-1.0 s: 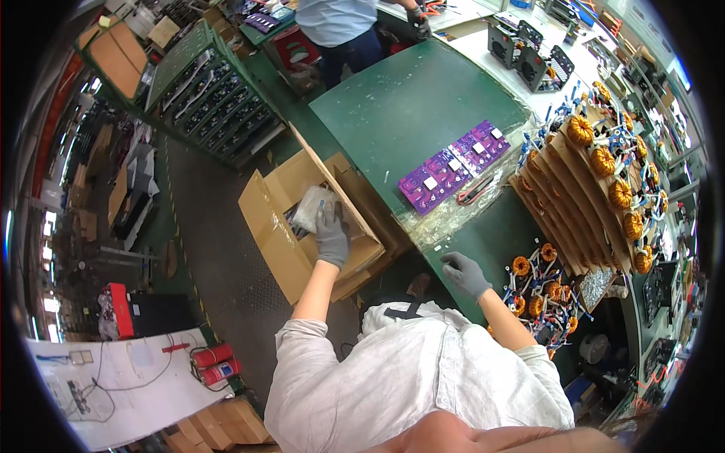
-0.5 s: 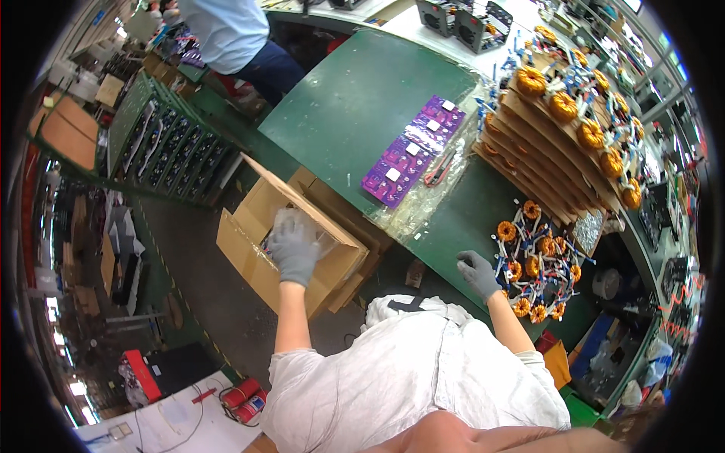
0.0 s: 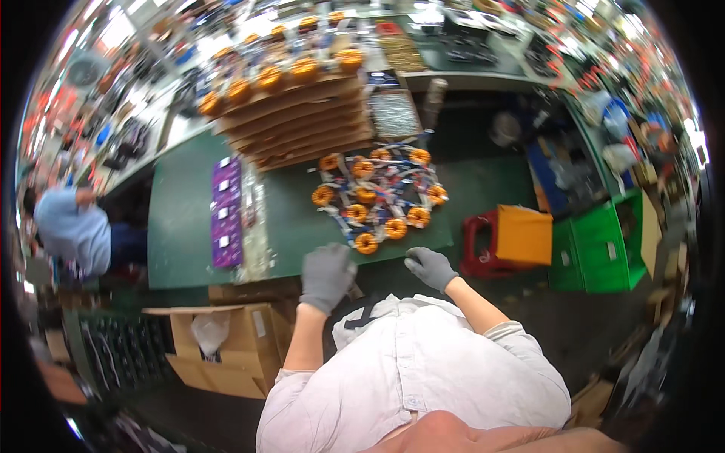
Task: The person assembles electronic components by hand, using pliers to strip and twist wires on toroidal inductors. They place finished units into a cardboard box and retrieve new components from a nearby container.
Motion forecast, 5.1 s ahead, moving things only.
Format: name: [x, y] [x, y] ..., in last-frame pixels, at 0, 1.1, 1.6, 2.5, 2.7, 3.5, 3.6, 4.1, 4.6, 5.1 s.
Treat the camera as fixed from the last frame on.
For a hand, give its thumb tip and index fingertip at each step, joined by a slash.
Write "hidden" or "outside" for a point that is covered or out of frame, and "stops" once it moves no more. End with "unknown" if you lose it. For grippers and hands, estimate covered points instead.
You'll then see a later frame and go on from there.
black waist bag with strap: hidden [545, 211] [541, 193] [581, 144] [586, 137] [645, 129] [651, 130] [615, 139] [607, 138] [594, 156]
left hand: [347, 271]/[343, 256] [519, 227]/[517, 225] [522, 209]/[519, 210] [557, 164]/[553, 163] [561, 156]/[558, 154] [493, 107]/[489, 109] [498, 105]/[494, 106] [489, 123]/[485, 123] [475, 186]/[471, 190] unknown
right hand: [409, 262]/[411, 256] [539, 236]/[535, 234] [537, 216]/[533, 215] [569, 160]/[563, 160] [574, 153]/[568, 154] [646, 131]/[646, 128] [659, 131]/[660, 129] [663, 117]/[664, 119] [610, 118]/[613, 118] [601, 151]/[605, 148]

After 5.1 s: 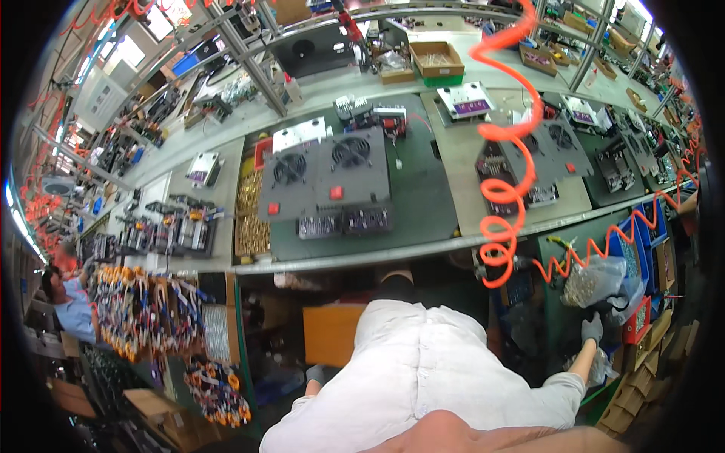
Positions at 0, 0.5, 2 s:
black waist bag with strap: [570, 328] hidden [570, 347]
right hand: [584, 324]/[596, 313] [545, 331]/[548, 334] [510, 399]/[512, 389]

